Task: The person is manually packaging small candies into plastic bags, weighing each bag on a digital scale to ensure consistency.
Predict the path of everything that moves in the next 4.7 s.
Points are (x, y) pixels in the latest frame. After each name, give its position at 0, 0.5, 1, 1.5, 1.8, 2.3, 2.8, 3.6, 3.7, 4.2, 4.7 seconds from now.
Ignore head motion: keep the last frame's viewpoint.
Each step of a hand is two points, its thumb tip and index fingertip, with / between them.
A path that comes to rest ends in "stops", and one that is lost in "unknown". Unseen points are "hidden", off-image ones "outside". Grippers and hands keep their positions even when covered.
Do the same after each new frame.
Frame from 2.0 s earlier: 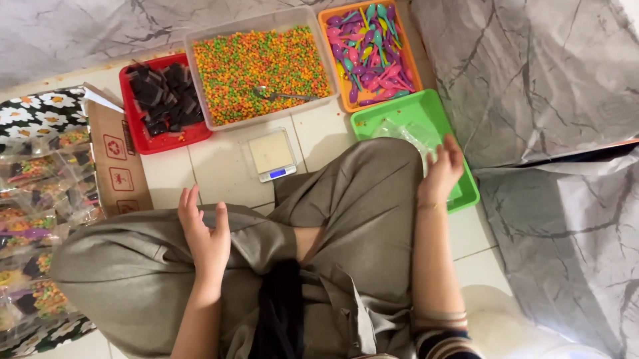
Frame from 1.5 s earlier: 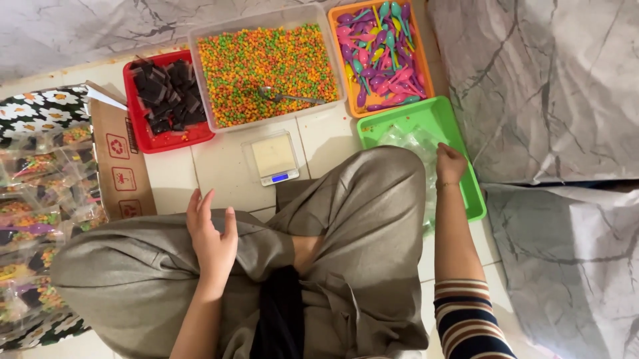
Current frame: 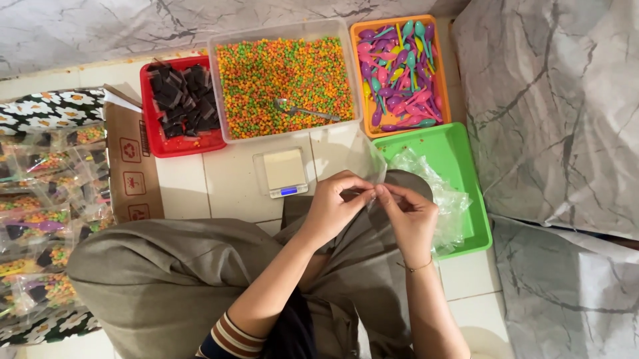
clear plastic bag: (365, 165) (357, 169) (353, 168) (365, 171) (355, 151) (353, 146) (351, 143) (307, 165) (289, 159) (224, 121) (207, 114)
teal plastic spoon: hidden hidden hidden hidden hidden hidden (398, 99) (302, 171) (284, 164) (225, 133) (205, 127)
metal spoon: (305, 111) (305, 111) (305, 111) (305, 111) (305, 111) (305, 111) (305, 111) (305, 111) (305, 111) (312, 129) (274, 91)
left hand: (373, 193)/(373, 187) (372, 200)/(369, 193) (363, 194)/(355, 198) (374, 201)/(380, 149) (371, 171)/(360, 126) (370, 169)/(354, 124) (372, 161)/(350, 116) (320, 169)/(305, 145) (303, 158)/(285, 136) (247, 124)/(215, 103) (228, 114)/(199, 99)
right hand: (379, 189)/(383, 185) (375, 192)/(377, 193) (371, 188)/(377, 177) (379, 179)/(382, 171) (397, 121)/(398, 120) (388, 120)/(397, 119) (422, 114)/(423, 112) (344, 139)/(340, 139) (339, 122)/(340, 118) (334, 136)/(336, 133) (289, 85)/(289, 91)

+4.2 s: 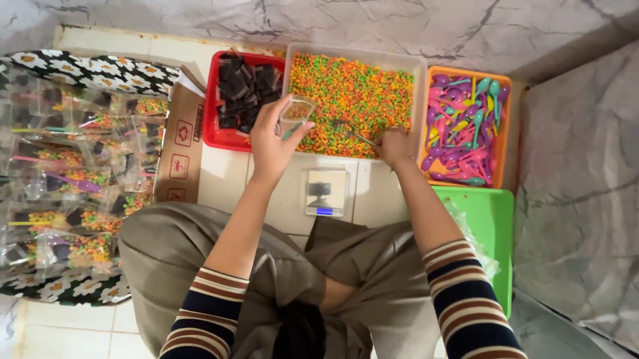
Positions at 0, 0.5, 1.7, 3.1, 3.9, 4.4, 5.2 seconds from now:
clear plastic bag: (295, 116) (278, 104) (316, 98) (316, 102) (299, 103) (313, 103) (305, 103)
teal plastic spoon: (292, 129) (272, 116) (309, 110) hidden hidden hidden hidden
metal spoon: (357, 136) (339, 92) (359, 79) (346, 85) (344, 119) (362, 78) (349, 130)
left hand: (316, 125)/(292, 96) (298, 109)/(276, 86) (334, 114)/(308, 81) (333, 115)/(306, 83) (319, 111)/(290, 83) (334, 119)/(302, 83) (325, 112)/(294, 84)
right hand: (376, 148)/(378, 145) (355, 89)/(352, 94) (387, 80)/(380, 87) (369, 80)/(362, 83) (372, 114)/(365, 117) (401, 68)/(390, 73) (366, 125)/(360, 129)

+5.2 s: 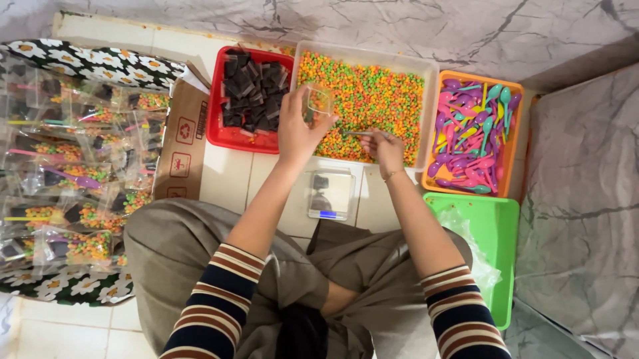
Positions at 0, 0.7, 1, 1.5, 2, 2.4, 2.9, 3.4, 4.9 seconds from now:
clear plastic bag: (318, 105) (331, 104) (325, 103) (317, 113) (324, 156) (329, 180) (349, 170) (344, 156) (343, 155)
teal plastic spoon: hidden hidden hidden hidden hidden (325, 188) (352, 171) (349, 154) (351, 156)
metal spoon: (357, 133) (371, 96) (386, 104) (371, 138) hidden hidden hidden (378, 121) (378, 121)
left hand: (338, 116)/(308, 85) (349, 124)/(318, 86) (345, 117)/(315, 86) (345, 130)/(308, 93) (341, 172)/(317, 132) (327, 202)/(311, 166) (266, 217)/(220, 168) (243, 213)/(212, 180) (252, 217)/(225, 185)
right hand: (375, 128)/(369, 131) (395, 90)/(385, 95) (419, 109)/(402, 115) (384, 144)/(383, 144) (324, 184)/(330, 159) (349, 214)/(348, 211) (377, 180)/(377, 177) (373, 167)/(377, 161) (384, 160)/(394, 152)

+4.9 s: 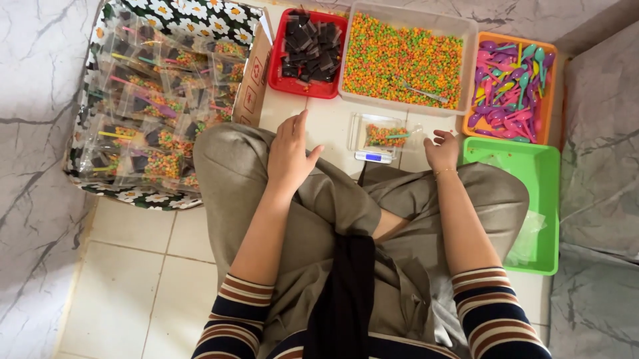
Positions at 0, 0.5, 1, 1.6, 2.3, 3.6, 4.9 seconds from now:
clear plastic bag: (387, 136) (387, 136) (393, 124) (291, 48) (258, 56) (362, 107) (420, 181)
teal plastic spoon: (394, 137) (394, 137) (394, 123) hidden hidden (355, 108) (420, 181)
dark chocolate sachet: hidden hidden hidden hidden (330, 73) (355, 103) (432, 181)
left hand: (321, 148)/(304, 111) (319, 148)/(303, 111) (343, 146)/(330, 98) (315, 62)/(283, 16) (278, 65)/(240, 19) (375, 121)/(363, 69) (424, 165)/(426, 160)
right hand: (427, 138)/(436, 132) (419, 141)/(429, 135) (413, 125)/(416, 123) (340, 40)/(338, 23) (320, 89)/(324, 79) (368, 105)/(373, 88) (443, 179)/(450, 174)

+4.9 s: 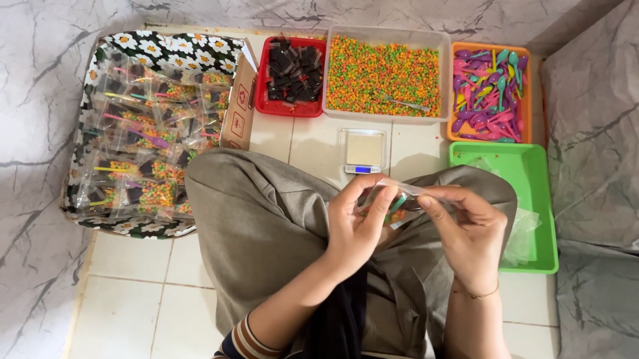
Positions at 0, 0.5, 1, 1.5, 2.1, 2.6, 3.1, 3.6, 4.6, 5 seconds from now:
clear plastic bag: (397, 203) (397, 208) (390, 213) (383, 209) (367, 211) (364, 208) (346, 196) (147, 120) (145, 104) hidden
teal plastic spoon: (397, 204) (391, 209) (385, 210) (380, 211) (370, 207) (363, 207) (226, 151) (140, 117) hidden hidden
dark chocolate sachet: (407, 203) (404, 205) (372, 204) (390, 206) (381, 205) (373, 205) (350, 195) hidden hidden hidden
left hand: (396, 189)/(398, 184) (399, 191)/(400, 189) (397, 195)/(398, 194) (378, 188)/(385, 189) (366, 195)/(367, 188) (359, 191)/(362, 193) (347, 190)/(344, 185) (110, 111)/(122, 115) (160, 108)/(141, 99) (276, 115)/(263, 92)
right hand: (420, 200)/(425, 195) (414, 199)/(418, 195) (402, 199)/(404, 198) (402, 199)/(404, 197) (390, 196)/(395, 189) (385, 195)/(388, 192) (368, 197)/(367, 179) (378, 178)/(375, 165) (382, 178)/(379, 171) (420, 175)/(416, 166)

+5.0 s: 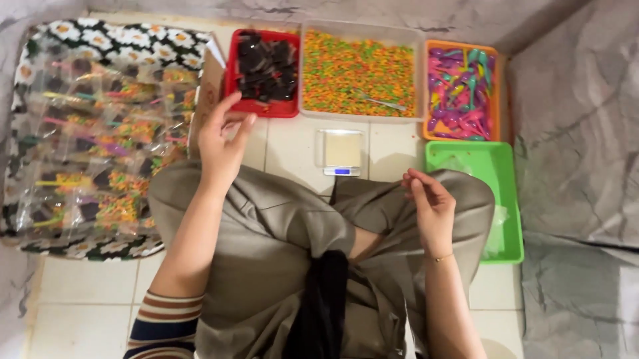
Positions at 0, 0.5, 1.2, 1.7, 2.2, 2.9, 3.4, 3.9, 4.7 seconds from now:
clear plastic bag: hidden hidden (488, 216) (509, 149) (488, 147) (457, 165) (465, 150) (455, 132) (451, 122)
purple plastic spoon: hidden hidden hidden hidden hidden hidden (468, 137) (468, 137) (489, 116)
left hand: (258, 120)/(241, 95) (285, 137)/(282, 113) (302, 147)/(309, 131) (517, 193)/(514, 157) (474, 160)/(478, 160) (467, 163)/(458, 165) (475, 176)/(469, 122) (461, 153)/(470, 112) (458, 141)/(459, 101)
right hand: (415, 180)/(411, 171) (532, 211)/(536, 207) (490, 208)/(493, 207) (519, 174)/(528, 173) (468, 170)/(485, 156) (458, 174)/(460, 160) (470, 163)/(474, 154) (475, 124)/(477, 117) (496, 128)/(500, 125)

